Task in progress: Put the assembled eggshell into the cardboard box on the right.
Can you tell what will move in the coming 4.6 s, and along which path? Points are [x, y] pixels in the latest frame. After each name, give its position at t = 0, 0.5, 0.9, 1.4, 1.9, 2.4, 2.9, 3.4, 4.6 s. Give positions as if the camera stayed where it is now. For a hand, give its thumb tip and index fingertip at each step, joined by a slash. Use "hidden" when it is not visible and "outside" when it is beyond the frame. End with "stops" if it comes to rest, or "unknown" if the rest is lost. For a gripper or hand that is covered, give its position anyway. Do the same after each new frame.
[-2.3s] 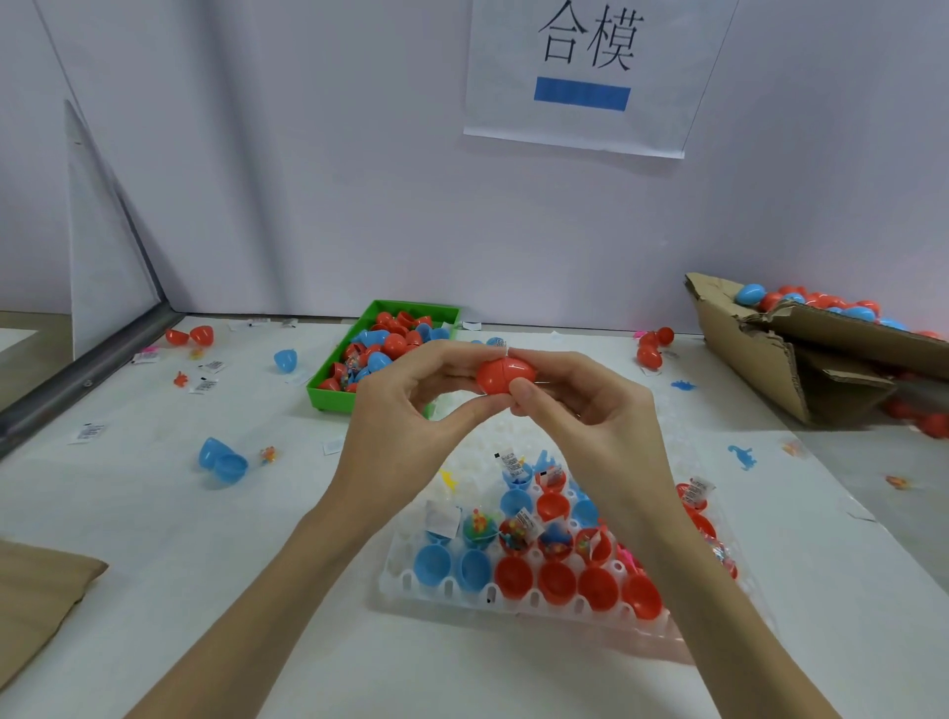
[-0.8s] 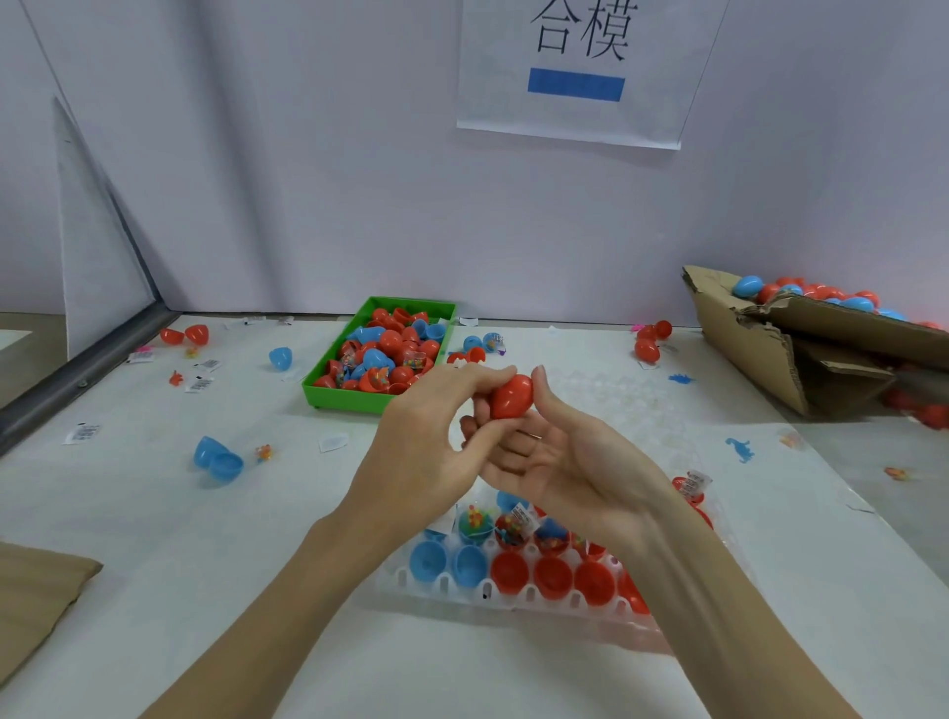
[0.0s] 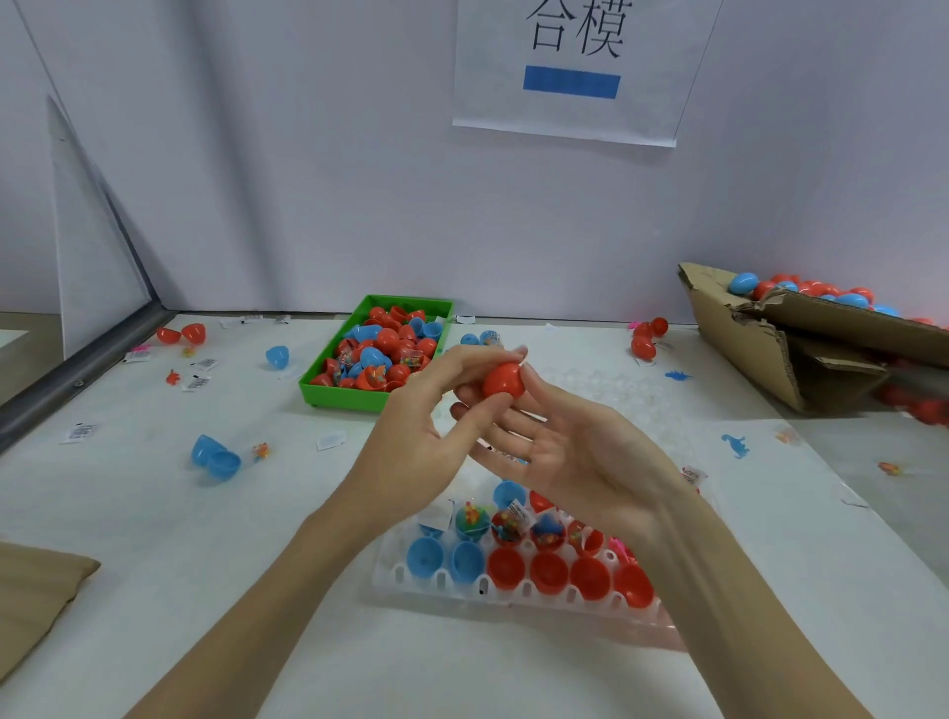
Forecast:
red plastic eggshell: [504, 381] [496, 395] [496, 400] [510, 384] [510, 379] [510, 380] [505, 391] [577, 326] hidden
left hand: [501, 396]/[516, 356] [503, 407]/[526, 365] [509, 416]/[524, 363] [489, 380]/[501, 378] [492, 366]/[520, 376] [490, 365]/[536, 385] [501, 373]/[532, 390] [442, 343]/[471, 351] [502, 456]/[509, 454]
right hand: [509, 368]/[467, 378] [508, 370]/[461, 394] [501, 372]/[474, 375] [492, 403]/[507, 350] [498, 390]/[497, 344] [491, 393]/[505, 332] [484, 412]/[486, 351] [580, 333]/[587, 310] [502, 451]/[499, 447]

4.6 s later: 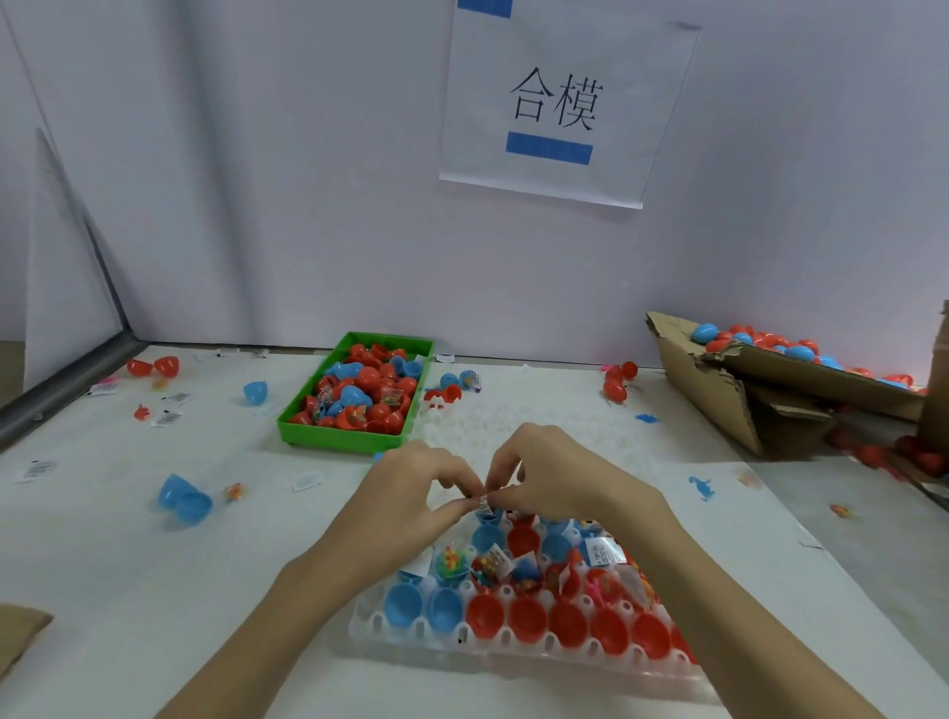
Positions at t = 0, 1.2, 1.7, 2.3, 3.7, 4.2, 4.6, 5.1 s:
blue plastic eggshell: [489, 522] [455, 450] [476, 425] [486, 428] [481, 420] [484, 424] [484, 427] [502, 426]
left hand: [482, 499]/[489, 497] [451, 421]/[449, 420] [465, 429]/[469, 411] [476, 433]/[476, 410] [496, 441]/[499, 397] [497, 437]/[497, 401] [497, 438]/[497, 398] [469, 399]/[484, 415]
right hand: [481, 493]/[479, 489] [445, 470]/[465, 441] [499, 421]/[486, 401] [491, 423]/[491, 407] [497, 412]/[453, 412] [500, 417]/[448, 421] [504, 416]/[451, 416] [480, 441]/[502, 388]

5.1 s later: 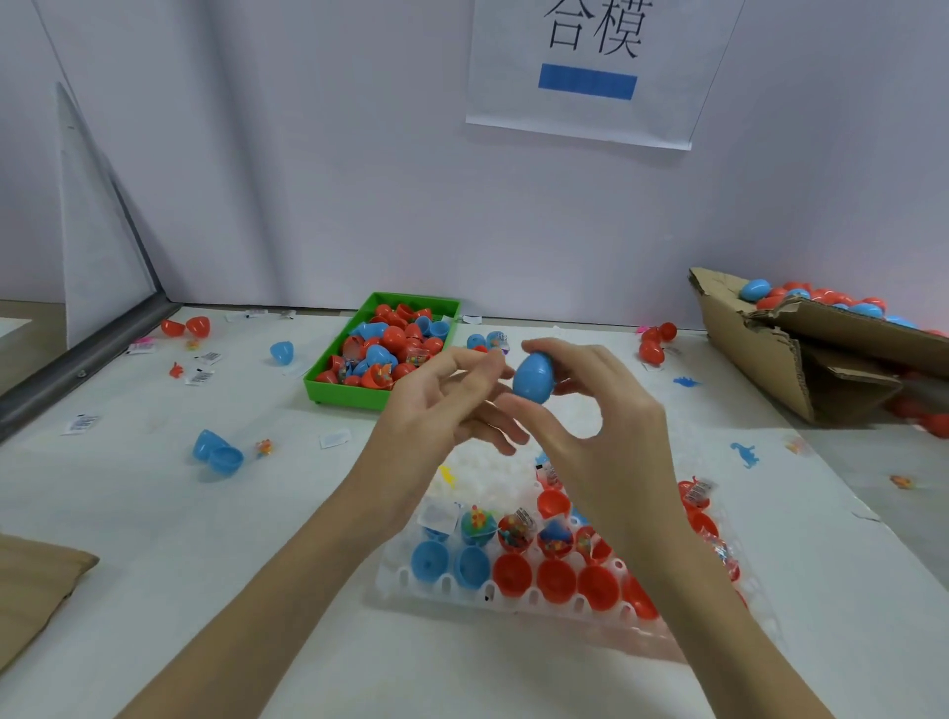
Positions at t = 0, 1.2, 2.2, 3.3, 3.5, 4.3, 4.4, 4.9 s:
blue plastic eggshell: [532, 379] [585, 335] [771, 292] stops
red plastic eggshell with blue toy: [552, 492] [552, 492] [550, 486] [499, 408] [491, 404] [493, 396] [495, 389] [502, 382]
left hand: [497, 353]/[513, 372] [438, 334]/[479, 370] [508, 424]/[510, 436] [519, 411]/[515, 384] [513, 409]/[501, 391] [504, 379]/[503, 376] [498, 372]/[503, 367] [514, 386]/[511, 355]
right hand: [508, 398]/[532, 344] [599, 327]/[578, 323] [546, 468]/[547, 456] [516, 410]/[522, 402] [518, 410]/[513, 401] [516, 395]/[512, 383] [518, 390]/[507, 376] [512, 391]/[520, 364]

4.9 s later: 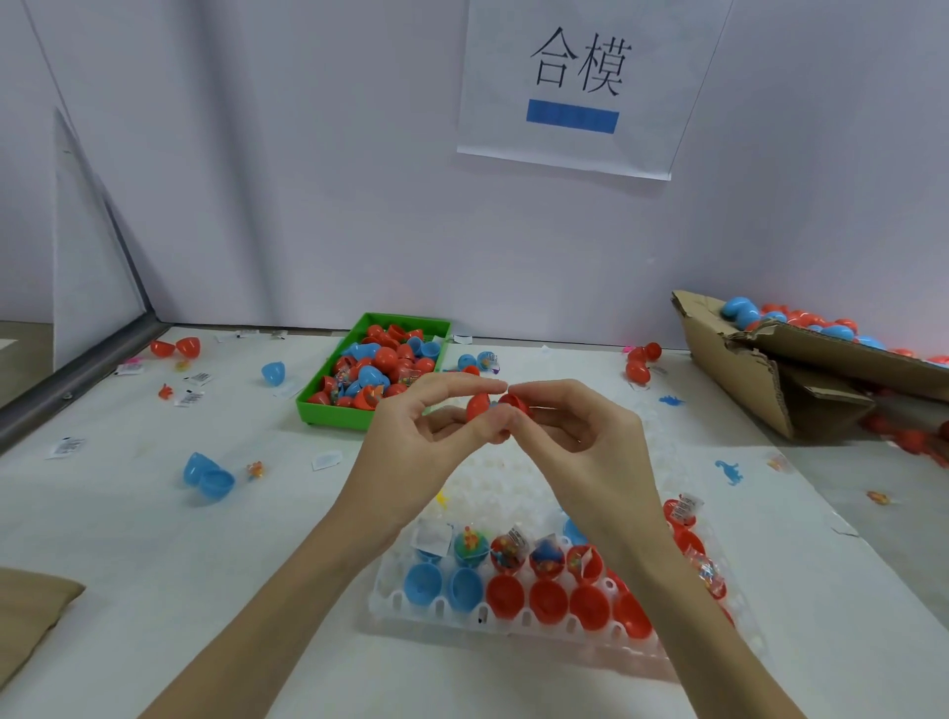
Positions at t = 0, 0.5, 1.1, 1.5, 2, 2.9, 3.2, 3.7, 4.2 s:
red plastic eggshell with blue toy: [495, 408] [489, 408] [498, 408] [499, 407] [500, 408] [503, 395] [497, 405] [499, 406] [524, 426]
left hand: [506, 409]/[503, 378] [488, 414]/[499, 371] [503, 418]/[506, 383] [512, 424]/[498, 378] [515, 426]/[500, 384] [520, 417]/[496, 377] [520, 425]/[498, 382] [505, 428]/[496, 375] [509, 450]/[515, 401]
right hand: [505, 413]/[512, 387] [513, 410]/[505, 382] [512, 408]/[511, 381] [519, 401]/[508, 379] [516, 404]/[515, 372] [541, 383]/[527, 363] [525, 390]/[518, 373] [503, 411]/[502, 384] [508, 432]/[492, 422]

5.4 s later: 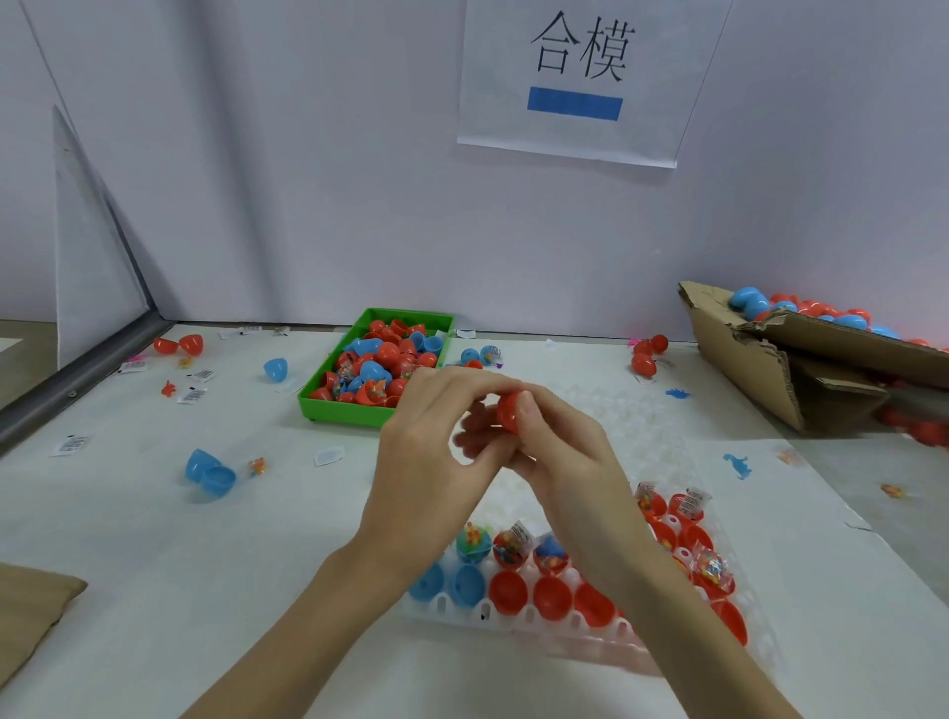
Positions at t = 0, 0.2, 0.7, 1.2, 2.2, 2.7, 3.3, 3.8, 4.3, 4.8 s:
left hand: [513, 428]/[513, 384] [516, 427]/[516, 375] [526, 423]/[521, 372] [525, 417]/[520, 365] [504, 403]/[528, 377] [508, 400]/[522, 411] [500, 392]/[531, 416] [500, 386]/[534, 406] [506, 381]/[525, 400] [504, 392]/[533, 406]
right hand: [519, 398]/[480, 394] [531, 400]/[482, 380] [525, 384]/[472, 375] [534, 379]/[480, 384] [504, 394]/[480, 378] [491, 430]/[509, 390] [507, 419]/[506, 377] [500, 426]/[509, 372] [506, 418]/[512, 369] [505, 415]/[512, 373]

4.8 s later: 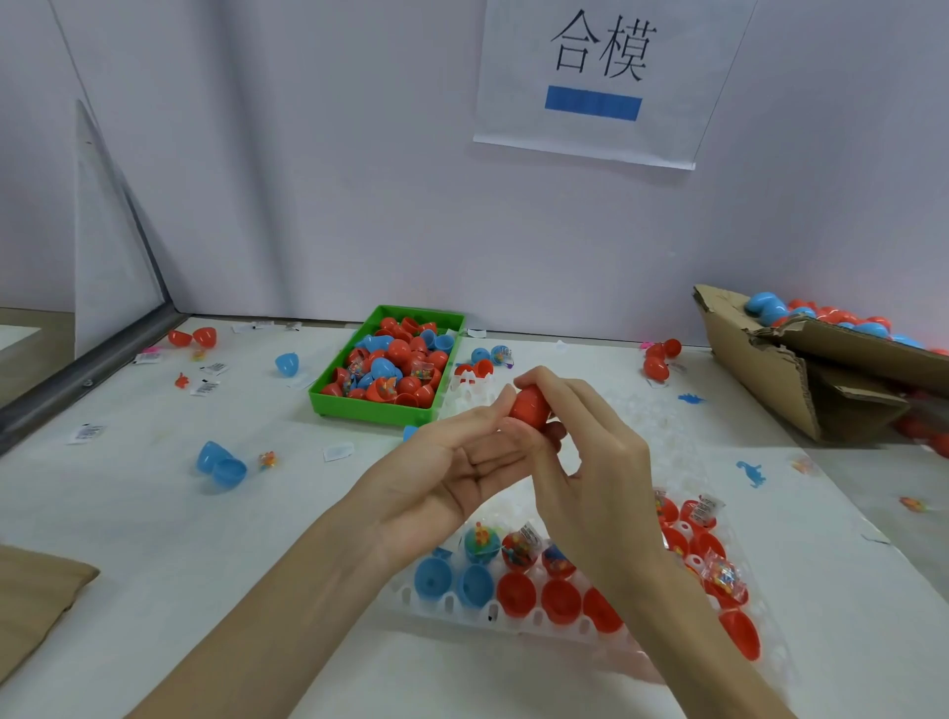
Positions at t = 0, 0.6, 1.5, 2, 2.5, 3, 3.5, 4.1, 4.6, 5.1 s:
left hand: [517, 392]/[546, 407] [517, 400]/[551, 411] [509, 388]/[565, 411] [519, 389]/[561, 424] [523, 371]/[579, 415] [519, 382]/[564, 417] [531, 391]/[579, 432] [508, 381]/[565, 397] [517, 379]/[573, 423] [520, 389]/[546, 413]
right hand: [517, 415]/[526, 373] [501, 426]/[522, 353] [496, 430]/[511, 362] [513, 422]/[517, 364] [513, 414]/[524, 361] [510, 416]/[516, 343] [518, 416]/[531, 367] [511, 420]/[528, 356] [516, 422]/[514, 389] [517, 430]/[503, 377]

